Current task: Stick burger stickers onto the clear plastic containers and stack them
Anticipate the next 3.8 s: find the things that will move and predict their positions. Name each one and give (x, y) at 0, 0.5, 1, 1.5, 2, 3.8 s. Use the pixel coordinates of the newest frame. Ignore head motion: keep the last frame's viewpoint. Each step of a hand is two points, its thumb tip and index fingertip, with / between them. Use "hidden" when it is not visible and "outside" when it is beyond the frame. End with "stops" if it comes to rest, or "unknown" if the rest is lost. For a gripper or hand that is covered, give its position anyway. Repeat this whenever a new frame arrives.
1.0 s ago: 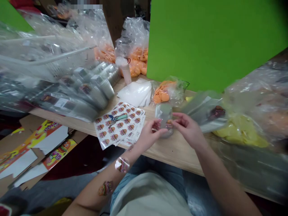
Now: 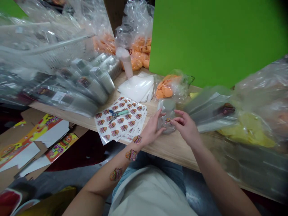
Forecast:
clear plastic clamshell container: (166, 116) (167, 114) (167, 114) (167, 113) (252, 124) hidden
stack of stickered clear containers: (210, 109) (210, 109) (210, 109) (210, 109) (210, 109) (218, 106)
short stack of plain clear containers: hidden hidden hidden hidden (170, 113) (186, 109)
left hand: (166, 129)/(162, 109) (164, 129)/(162, 109) (165, 129)/(163, 109) (163, 129)/(162, 109) (166, 119)/(163, 120) (219, 106)/(201, 97)
right hand: (171, 119)/(174, 111) (172, 120)/(176, 110) (170, 119)/(174, 109) (169, 126)/(171, 112) (237, 131)/(265, 116) (228, 105)/(232, 90)

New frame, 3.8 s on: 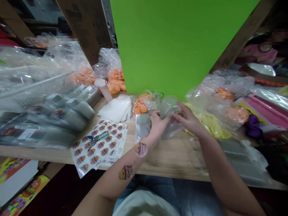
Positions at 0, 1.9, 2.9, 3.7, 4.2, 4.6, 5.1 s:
stack of stickered clear containers: (171, 116) (172, 117) (201, 105) (165, 121) (165, 122) (167, 120) (172, 119)
bag of yellow pieces: (212, 124) (212, 124) (212, 124) (212, 124) (212, 124) (203, 120) (201, 115)
right hand: (177, 114)/(180, 103) (179, 108)/(173, 112) (211, 111)/(202, 112) (175, 121)/(172, 123) (169, 134)/(170, 122) (188, 125)/(192, 113) (188, 116)/(193, 106)

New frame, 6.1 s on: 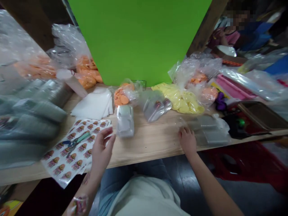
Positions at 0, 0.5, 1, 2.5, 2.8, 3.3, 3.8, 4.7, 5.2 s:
tall stack of plain clear containers: (205, 131) (204, 129) (199, 127) (196, 126) (191, 129) (167, 129) (123, 124) (144, 133) (158, 144)
left hand: (118, 136)/(115, 130) (189, 127)/(185, 128) (194, 127)/(187, 122) (195, 123)/(189, 122) (188, 130)/(183, 122) (155, 131)/(158, 124) (100, 124)/(126, 120) (102, 160)/(125, 125) (132, 158)/(132, 132)
right hand: (180, 131)/(180, 129) (227, 128)/(224, 132) (213, 129)/(209, 128) (212, 129)/(202, 127) (205, 132)/(202, 124) (187, 124)/(173, 121) (145, 118)/(132, 113) (157, 154)/(154, 120) (174, 137)/(170, 128)

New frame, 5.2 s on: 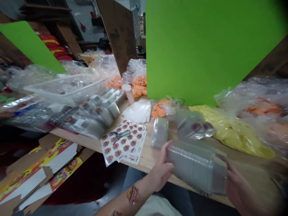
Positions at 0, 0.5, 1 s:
tall stack of plain clear containers: (196, 166) (162, 125) (164, 122)
left hand: (172, 165)/(172, 143) (160, 140)/(153, 124) (166, 139)/(156, 121)
right hand: (218, 168)/(212, 156) (167, 111)/(168, 103) (169, 120)/(170, 125)

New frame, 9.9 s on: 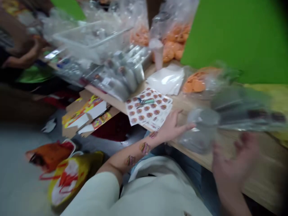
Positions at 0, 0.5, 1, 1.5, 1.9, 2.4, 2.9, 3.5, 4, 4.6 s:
short stack of plain clear containers: (200, 130) (197, 130) (202, 129) (202, 130) (201, 129) (203, 129) (205, 128) (207, 128) (202, 124) (201, 129)
clear plastic clamshell container: hidden hidden (204, 127) (205, 128) (203, 128) (210, 125) outside (269, 109) hidden hidden
burger sticker: (144, 148) (174, 142) (204, 137) (199, 138) (200, 137) (207, 142) hidden hidden hidden hidden
burger sticker: (153, 134) (153, 134) (153, 134) (153, 134) (153, 134) (153, 134) (153, 134) (153, 134) (176, 137) (198, 140)
left hand: (194, 126)/(186, 110) (184, 116)/(188, 113) (200, 151)/(207, 127) (200, 151)/(202, 123) (197, 151)/(202, 140) (202, 133)/(202, 132) (201, 148)/(214, 139) (199, 149)/(206, 128) (180, 131)/(184, 128) (200, 150)/(201, 124)
right hand: (212, 142)/(243, 130) (156, 149)/(149, 150) (215, 138)/(220, 127) (209, 138)/(216, 130) (212, 140)/(225, 130) (198, 146)/(229, 130) outside (287, 122)/outside unknown

